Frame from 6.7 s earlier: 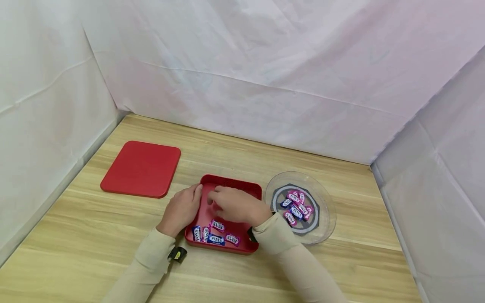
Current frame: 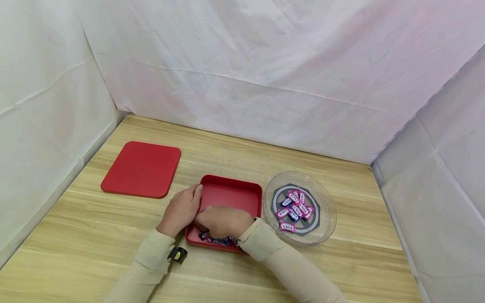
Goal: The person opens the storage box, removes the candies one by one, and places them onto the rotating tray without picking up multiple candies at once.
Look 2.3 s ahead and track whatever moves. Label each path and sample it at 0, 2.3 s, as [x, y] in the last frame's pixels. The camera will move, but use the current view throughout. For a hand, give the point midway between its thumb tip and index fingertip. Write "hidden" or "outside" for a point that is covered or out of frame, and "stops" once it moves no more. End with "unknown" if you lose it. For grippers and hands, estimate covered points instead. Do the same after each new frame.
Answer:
dark blue wrapped candy: [205, 235] [287, 205]
right hand: [206, 233] [288, 200]

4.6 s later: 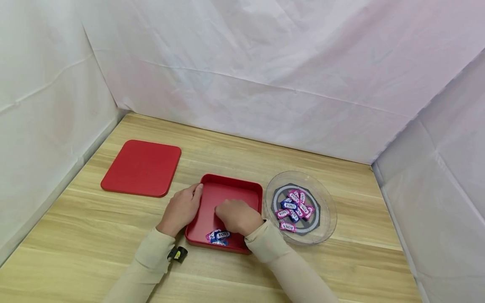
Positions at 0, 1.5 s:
right hand: [224, 224] [281, 198]

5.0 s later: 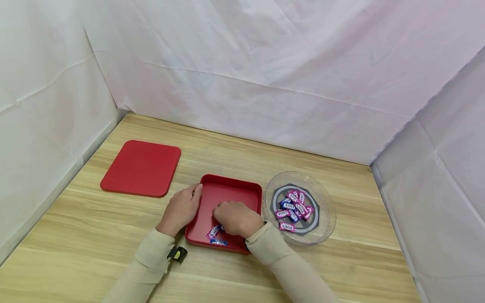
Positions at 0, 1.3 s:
dark blue wrapped candy: [222, 228] [272, 189]
right hand: [221, 226] [269, 194]

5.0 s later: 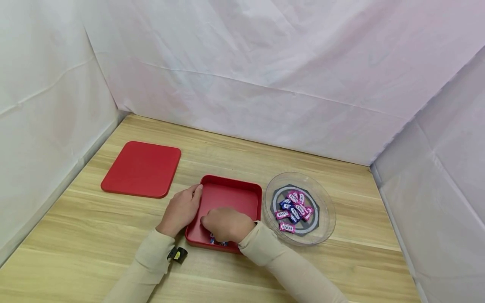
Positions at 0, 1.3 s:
pink wrapped candy: [212, 237] [226, 212]
right hand: [213, 234] [222, 219]

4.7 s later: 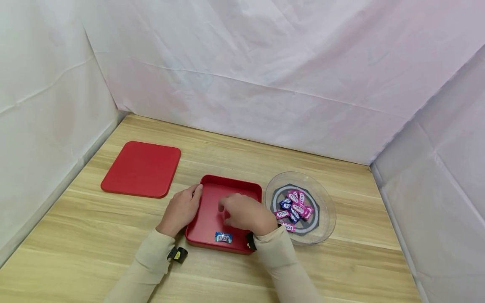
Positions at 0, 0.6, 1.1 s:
right hand: [221, 219] [220, 238] unknown

